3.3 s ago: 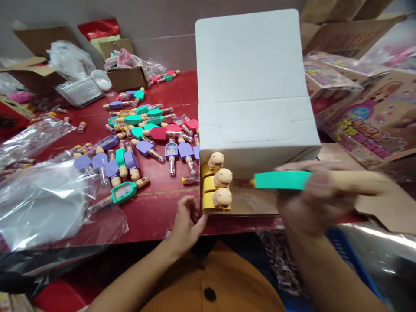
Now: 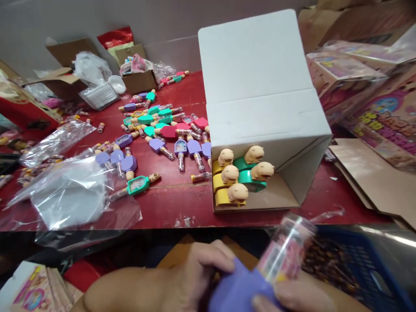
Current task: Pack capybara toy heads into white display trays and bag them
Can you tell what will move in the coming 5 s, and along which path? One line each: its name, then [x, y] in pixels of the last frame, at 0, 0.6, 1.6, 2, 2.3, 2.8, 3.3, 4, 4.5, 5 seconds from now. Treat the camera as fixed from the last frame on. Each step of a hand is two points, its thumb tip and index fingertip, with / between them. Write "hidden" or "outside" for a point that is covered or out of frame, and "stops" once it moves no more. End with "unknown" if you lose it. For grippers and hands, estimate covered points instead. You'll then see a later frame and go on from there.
white cardboard display box with printed lid: [260, 130] [260, 130] [260, 130] [260, 130] [260, 130] [260, 130] [231, 131] [173, 146] [145, 153] [132, 131]
green capybara toy: [247, 161] [247, 161] [247, 161] [247, 161] [247, 161] [247, 161] [247, 161] [183, 169] [148, 173] hidden
green capybara toy: [254, 176] [254, 176] [254, 176] [254, 176] [254, 176] [254, 176] [254, 176] [188, 184] [154, 188] [152, 185]
purple capybara toy: [244, 290] [279, 195] [228, 186] [226, 177] [228, 177] [228, 177] [228, 177] [182, 196] [159, 205] [152, 198]
pink capybara toy: hidden hidden hidden [178, 242] [272, 233] [256, 150] [246, 154] [198, 168] [172, 175] [159, 162]
pink capybara toy: hidden hidden hidden hidden hidden hidden hidden [226, 120] [228, 118] [185, 179]
left hand: outside/[229, 296] [215, 205]/[210, 188] unknown

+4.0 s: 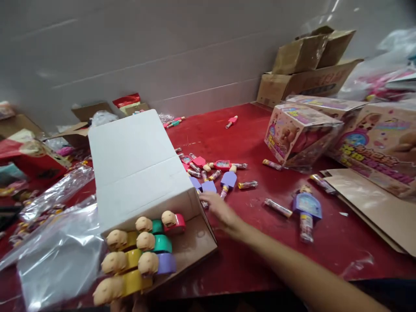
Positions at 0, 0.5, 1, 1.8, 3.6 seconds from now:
white cardboard display box with printed lid: [177, 192] [148, 200] [198, 167] stops
green capybara toy: [179, 213] [151, 224] hidden hidden [193, 201]
green capybara toy: [183, 229] [157, 242] [171, 232] [197, 214] [197, 214]
purple capybara toy: [187, 250] [162, 262] [205, 230] stops
pink capybara toy: [201, 212] [175, 220] [163, 217] stops
pink capybara toy: [222, 165] [224, 159] [195, 234] [219, 207] [219, 207]
right hand: [205, 195]/[199, 190] [216, 159]/[218, 158] [189, 230]/[191, 226] [184, 199]/[187, 194] [262, 202]/[270, 196]

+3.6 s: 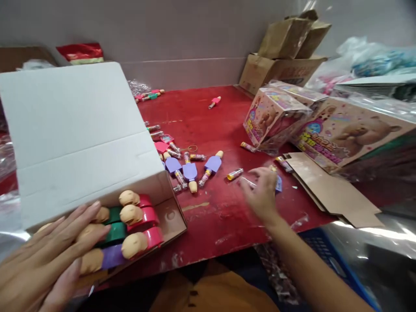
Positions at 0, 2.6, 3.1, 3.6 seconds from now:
green capybara toy: hidden [119, 157] [135, 151] [234, 295]

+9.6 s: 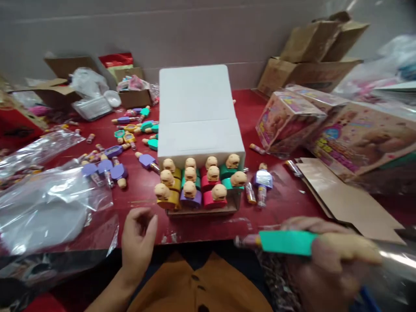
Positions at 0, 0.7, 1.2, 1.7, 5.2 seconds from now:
white cardboard display box with printed lid: [198, 143] [198, 143] [204, 135] [219, 233] [211, 192]
green capybara toy: [296, 244] [241, 197] [236, 187] hidden hidden
left hand: [159, 219]/[152, 212] [171, 209]/[167, 207] [126, 95]/[153, 107] [173, 277]/[170, 237] [111, 274]/[115, 271]
right hand: [289, 231]/[297, 227] [234, 188]/[245, 185] [242, 198]/[251, 188] [252, 267]/[248, 241] unknown

